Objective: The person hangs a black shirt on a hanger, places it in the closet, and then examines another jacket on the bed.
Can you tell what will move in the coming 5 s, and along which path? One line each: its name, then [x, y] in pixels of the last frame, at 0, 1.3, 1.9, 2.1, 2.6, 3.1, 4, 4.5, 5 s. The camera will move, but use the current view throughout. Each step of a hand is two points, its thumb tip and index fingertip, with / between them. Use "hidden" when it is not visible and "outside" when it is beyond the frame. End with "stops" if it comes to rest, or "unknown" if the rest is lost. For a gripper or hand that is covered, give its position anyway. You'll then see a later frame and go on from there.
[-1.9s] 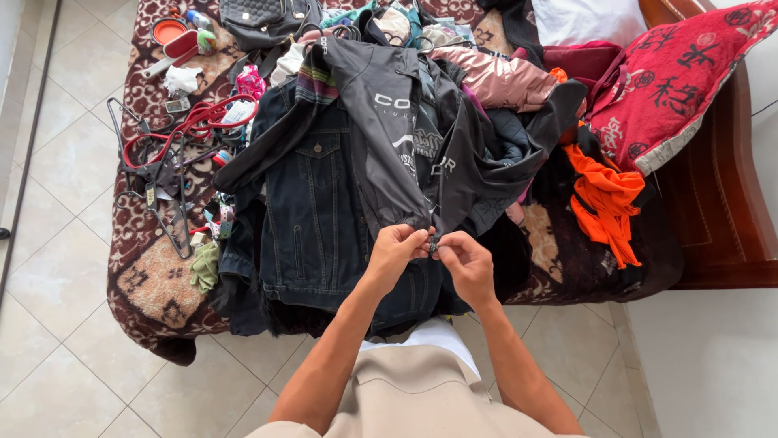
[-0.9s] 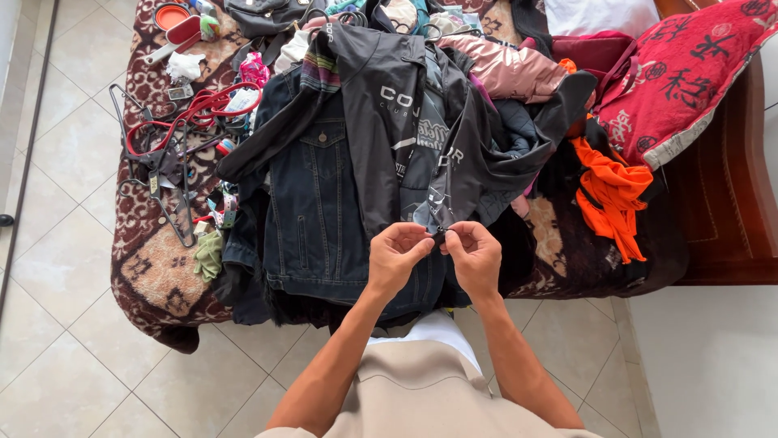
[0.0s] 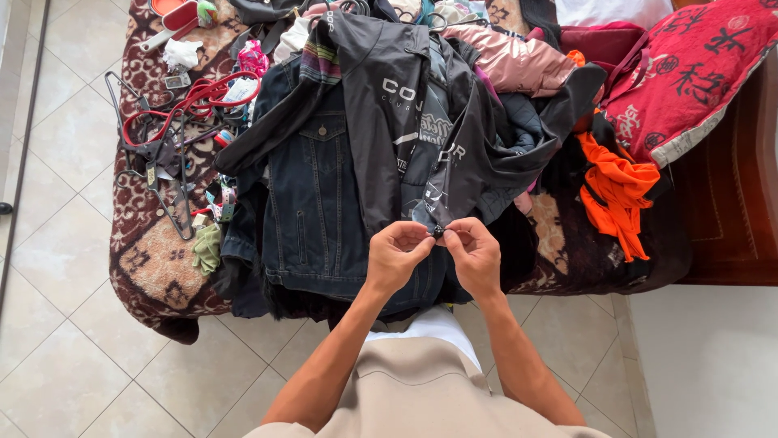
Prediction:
left hand: [431, 241]/[427, 231] [432, 244]/[427, 238] [424, 247]/[425, 242] [419, 256]/[420, 248] [387, 245]/[388, 246] [398, 226]/[399, 226] [429, 217]/[428, 212] stops
right hand: [446, 235]/[446, 231] [446, 222]/[444, 224] [431, 230]/[433, 218] [435, 229]/[439, 219] [436, 229]/[441, 217] [438, 234]/[444, 219] [441, 224]/[446, 207] stops

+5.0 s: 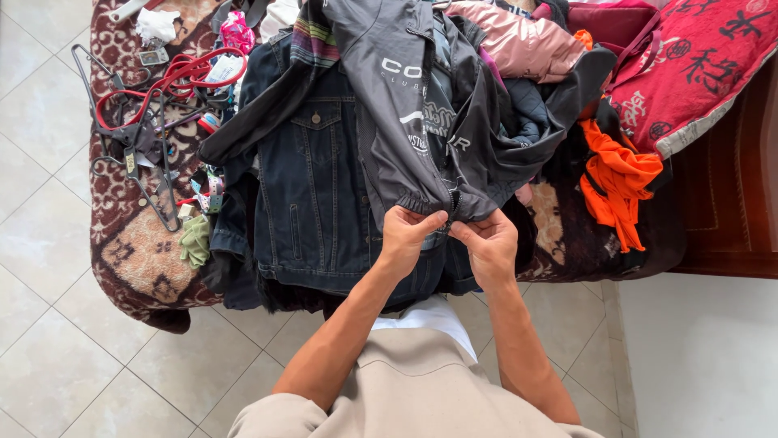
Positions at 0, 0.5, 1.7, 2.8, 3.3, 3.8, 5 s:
left hand: [443, 216]/[445, 210] [444, 216]/[443, 210] [452, 219]/[453, 211] [448, 214]/[452, 212] [453, 227]/[454, 223] [451, 228]/[450, 222] [449, 214]/[452, 228]
right hand: [455, 224]/[462, 203] [456, 223]/[464, 203] [473, 211]/[471, 202] [469, 212]/[466, 206] [463, 208]/[464, 197] [463, 208]/[470, 199] [469, 203]/[474, 196]

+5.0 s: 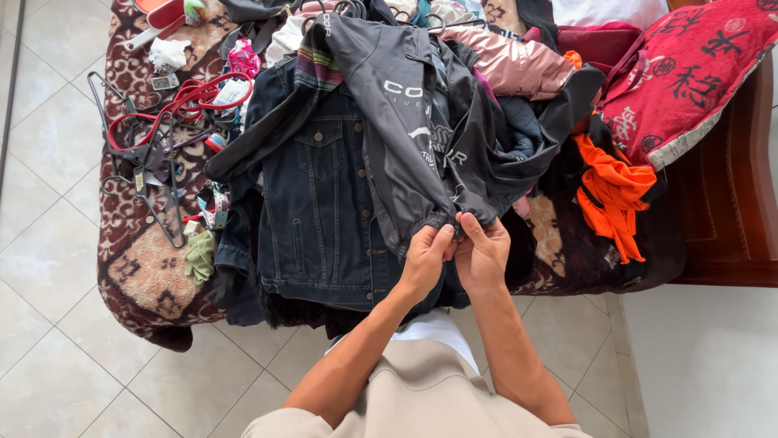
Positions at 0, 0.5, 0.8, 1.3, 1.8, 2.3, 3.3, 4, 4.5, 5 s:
left hand: [448, 229]/[452, 243] [445, 237]/[449, 252] [439, 233]/[447, 249] [438, 236]/[435, 256] [427, 231]/[431, 249] [441, 239]/[437, 241] [424, 229]/[421, 245] [390, 237]/[391, 257] [401, 210]/[389, 229] [416, 171]/[407, 191]
right hand: [467, 217]/[472, 211] [467, 218]/[465, 218] [444, 250]/[457, 226] [455, 231]/[456, 229] [449, 233]/[450, 227] [447, 235]/[453, 231] [436, 237]/[444, 238] [424, 223]/[427, 224] [420, 226]/[422, 220] [427, 234]/[429, 230]

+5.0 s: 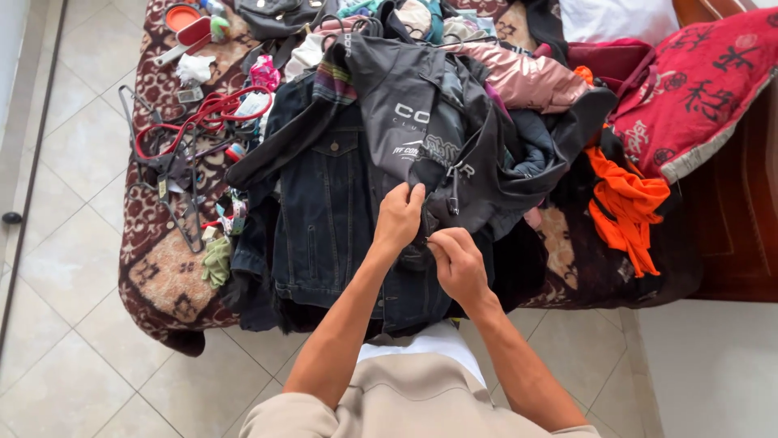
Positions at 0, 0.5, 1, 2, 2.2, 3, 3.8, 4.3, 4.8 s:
left hand: [421, 184]/[412, 203] [409, 192]/[411, 215] [403, 248]/[406, 242] [380, 258]/[386, 258] [380, 259]/[385, 257] [379, 243]/[379, 260] [410, 235]/[413, 236] stops
right hand: [430, 244]/[431, 239] [425, 250]/[428, 245] [413, 248]/[415, 243] [411, 245]/[409, 237] [409, 245]/[409, 243] [418, 242]/[416, 239] [424, 240]/[424, 238] stops

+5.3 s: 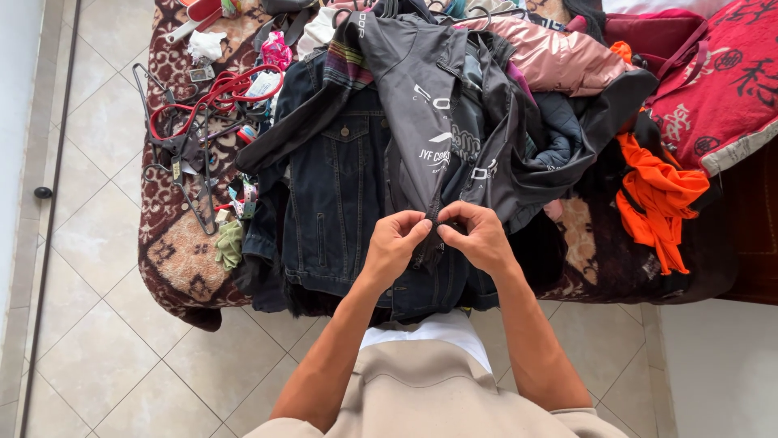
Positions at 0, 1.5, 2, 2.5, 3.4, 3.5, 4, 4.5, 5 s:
dark gray zip jacket with white lettering: [446, 124] [448, 125] [439, 128] [433, 130] [436, 139] [436, 136] [438, 134] [434, 138] [438, 133]
left hand: [427, 223]/[431, 222] [437, 225]/[435, 216] [432, 226]/[431, 217] [411, 228]/[408, 236] [420, 247]/[429, 242] [418, 241]/[427, 239] [426, 235]/[417, 236] [422, 238]/[409, 248] [426, 236]/[422, 224]
right hand: [440, 228]/[438, 222] [448, 226]/[448, 225] [443, 228]/[443, 225] [449, 218]/[447, 214] [426, 249]/[432, 236] [427, 249]/[434, 239] [433, 242]/[435, 236] [431, 242]/[434, 236] [436, 232]/[434, 229]

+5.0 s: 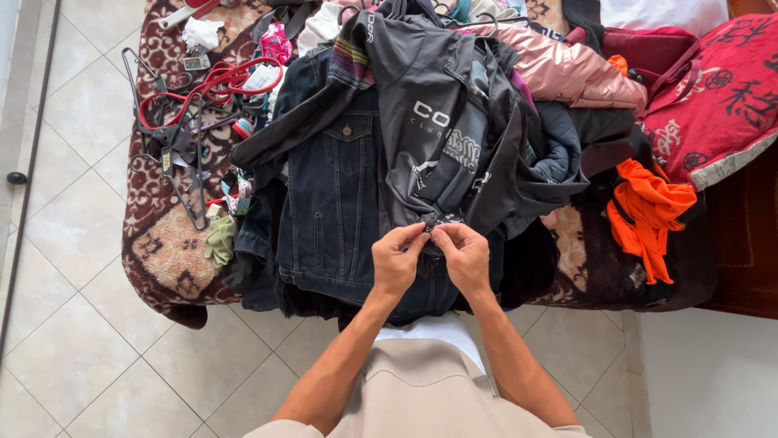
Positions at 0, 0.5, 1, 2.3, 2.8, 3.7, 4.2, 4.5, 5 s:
left hand: [426, 236]/[423, 223] [420, 234]/[419, 232] [417, 225]/[418, 226] [420, 229]/[427, 230] [390, 211]/[390, 216] [394, 223]/[391, 226] [405, 238]/[393, 254] [426, 256]/[412, 268] [472, 155]/[452, 163]
right hand: [436, 232]/[434, 229] [434, 230]/[431, 232] [425, 235]/[428, 231] [431, 240]/[427, 223] [420, 272]/[422, 264] [461, 214]/[461, 218] [430, 257]/[432, 244] [465, 303]/[467, 293] [509, 233]/[510, 229]

